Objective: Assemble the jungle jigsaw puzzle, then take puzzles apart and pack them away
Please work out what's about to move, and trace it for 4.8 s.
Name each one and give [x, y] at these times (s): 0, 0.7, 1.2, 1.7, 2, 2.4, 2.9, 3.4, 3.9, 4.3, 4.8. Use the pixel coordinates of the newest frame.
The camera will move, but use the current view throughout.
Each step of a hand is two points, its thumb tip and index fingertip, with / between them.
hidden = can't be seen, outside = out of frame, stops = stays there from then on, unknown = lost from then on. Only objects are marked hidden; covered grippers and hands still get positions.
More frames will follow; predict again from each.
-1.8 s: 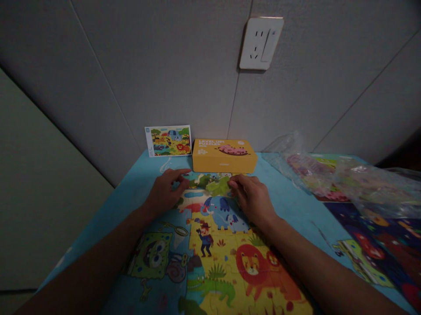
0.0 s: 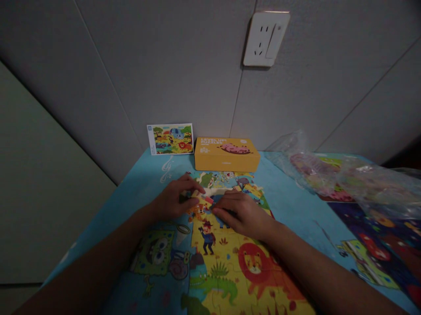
green treetop puzzle piece: [193, 196] [185, 203] [183, 202] [183, 199] stops
hippo head puzzle piece: [253, 192] [253, 192] [253, 192] [253, 192] [249, 191] [245, 190] [211, 200] [211, 201] [210, 198] [204, 203] [172, 248]
left hand: [198, 199]/[203, 193] [188, 211]/[195, 206] [193, 214]/[191, 208] [196, 212]/[195, 198] [195, 207]/[195, 196] [194, 205]/[195, 196] [208, 223]/[217, 193] [207, 211]/[213, 197] [203, 206]/[209, 192] [200, 207]/[207, 196] [183, 236]/[182, 227]
right hand: [214, 212]/[216, 219] [214, 211]/[215, 217] [215, 210]/[215, 217] [216, 209]/[216, 216] [242, 187]/[252, 185] [240, 187]/[254, 186] [218, 210]/[214, 179] [222, 203]/[217, 177] [223, 200]/[214, 183] [218, 206]/[209, 188] [220, 202]/[211, 192]

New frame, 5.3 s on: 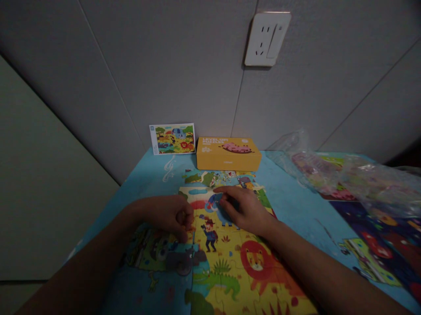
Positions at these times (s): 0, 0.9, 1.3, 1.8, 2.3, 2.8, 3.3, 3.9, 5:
hippo head puzzle piece: [179, 257] [181, 258] [184, 257] [185, 254] [188, 253] hidden hidden hidden [221, 219]
giraffe and tree puzzle piece: [246, 182] [246, 182] [246, 182] [246, 182] [247, 181] [251, 181] hidden hidden [272, 184]
left hand: [184, 243]/[183, 232] [187, 244]/[186, 225] [187, 262]/[189, 234] [185, 271]/[188, 237] [185, 258]/[194, 237] [215, 233]/[222, 196] unknown
right hand: [223, 201]/[212, 193] [225, 199]/[214, 193] [226, 197]/[216, 192] [257, 174]/[260, 175] [237, 189]/[248, 180] [256, 178]/[259, 173] [238, 178]/[253, 175] [253, 172]/[254, 177] [237, 184]/[236, 169]

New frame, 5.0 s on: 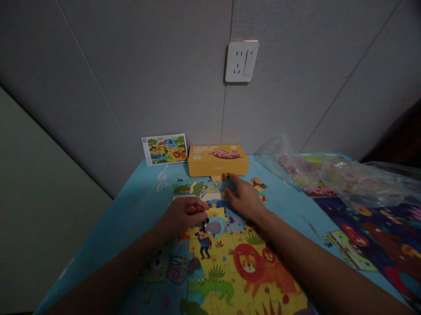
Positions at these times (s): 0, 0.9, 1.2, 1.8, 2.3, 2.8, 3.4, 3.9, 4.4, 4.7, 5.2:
hippo head puzzle piece: [214, 224] [169, 253] [170, 257] [171, 264] stops
hippo body puzzle piece: [216, 207] [206, 215] [206, 215] [206, 215] [206, 215] [206, 215] [206, 215] [186, 204] [145, 260] [144, 264] [144, 268]
giraffe and tree puzzle piece: [259, 186] [259, 186] [259, 186] [259, 186] [259, 186] [259, 186] [252, 185] [252, 183] [249, 186] stops
left hand: [207, 215]/[207, 212] [181, 232]/[177, 227] [179, 236]/[176, 231] [181, 243]/[167, 242] [188, 234]/[174, 242] [199, 222]/[199, 203] [205, 232]/[211, 208] [189, 209]/[189, 194] [149, 252]/[150, 242] [151, 254]/[149, 244] [155, 256]/[144, 250]
right hand: [228, 189]/[226, 174] [228, 192]/[223, 186] [227, 193]/[222, 188] [226, 193]/[221, 189] [226, 193]/[221, 190] [264, 175]/[266, 177] [247, 191]/[256, 184] [254, 186]/[258, 189] [245, 189]/[257, 191] [244, 188]/[258, 192] [245, 190]/[258, 183]

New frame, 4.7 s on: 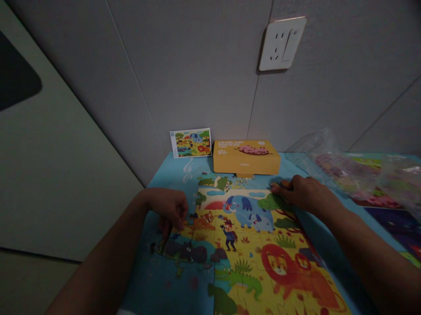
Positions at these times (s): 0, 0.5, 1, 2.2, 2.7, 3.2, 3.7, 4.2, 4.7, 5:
giraffe and tree puzzle piece: [281, 185] [280, 183] hidden [239, 197] [238, 197] [243, 194] stops
red-leaf corner puzzle piece: hidden hidden hidden [217, 192] [220, 203] [209, 248] [203, 294] [201, 299] [202, 297] [201, 301]
left hand: [182, 236]/[179, 228] [185, 239]/[175, 232] [183, 239]/[175, 230] [224, 210]/[217, 215] [223, 211]/[221, 200] [214, 234]/[201, 237] [196, 277]/[178, 273] [195, 281]/[182, 273] [196, 274]/[183, 267] [194, 279]/[182, 271]
right hand: [273, 187]/[289, 192] [274, 189]/[290, 183] unknown

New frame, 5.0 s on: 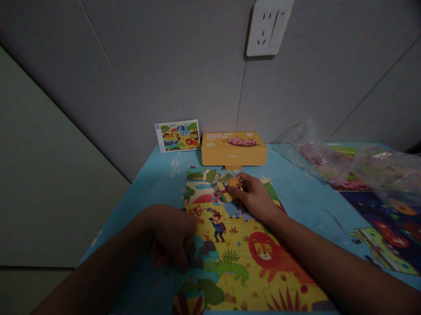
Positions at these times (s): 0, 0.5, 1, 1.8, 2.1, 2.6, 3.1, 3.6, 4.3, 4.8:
giraffe and tree puzzle piece: [228, 187] [228, 188] [228, 187] [229, 187] [229, 187] [228, 188] [227, 187] [228, 189] [207, 218] [202, 230]
red-leaf corner puzzle piece: [189, 296] [189, 292] [190, 296] [185, 294] [176, 296] [171, 297] hidden hidden [156, 310] [158, 301]
left hand: [182, 274]/[168, 268] [180, 270]/[168, 265] [178, 271]/[176, 258] [181, 271]/[200, 269] [178, 269]/[194, 271] [178, 261]/[193, 266] [177, 310]/[191, 288] [152, 300]/[166, 278] [153, 299]/[163, 272] [151, 298]/[163, 278]
right hand: [227, 188]/[232, 188] [226, 187]/[232, 188] [227, 188]/[232, 188] [227, 188]/[232, 187] [227, 188]/[232, 188] [227, 188]/[232, 189] [227, 188]/[231, 190] [227, 191]/[231, 192] [213, 225]/[215, 221] [210, 233]/[206, 228]

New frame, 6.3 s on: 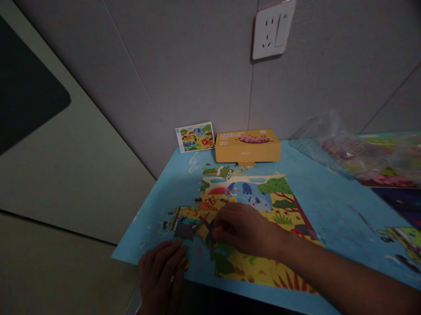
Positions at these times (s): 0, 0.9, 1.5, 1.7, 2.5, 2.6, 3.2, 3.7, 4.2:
giraffe and tree puzzle piece: [207, 227] [201, 181] [194, 194] stops
green foliage puzzle piece: [210, 171] [210, 171] [210, 171] [210, 171] [210, 171] [210, 171] [210, 171] [209, 171] [199, 172]
left hand: [177, 263]/[185, 250] [199, 180]/[202, 176] [196, 196]/[197, 189] [197, 204]/[198, 190] [198, 208]/[205, 175] [198, 208]/[204, 174] [211, 174]/[210, 164] [207, 173]/[208, 163] [200, 177]/[196, 168]
right hand: [217, 233]/[219, 232] [231, 203]/[225, 203] [232, 202]/[230, 206] [232, 202]/[228, 206] [230, 202]/[229, 207] [231, 202]/[229, 207] [234, 190]/[229, 184] [227, 179]/[231, 176] [228, 181]/[228, 179]

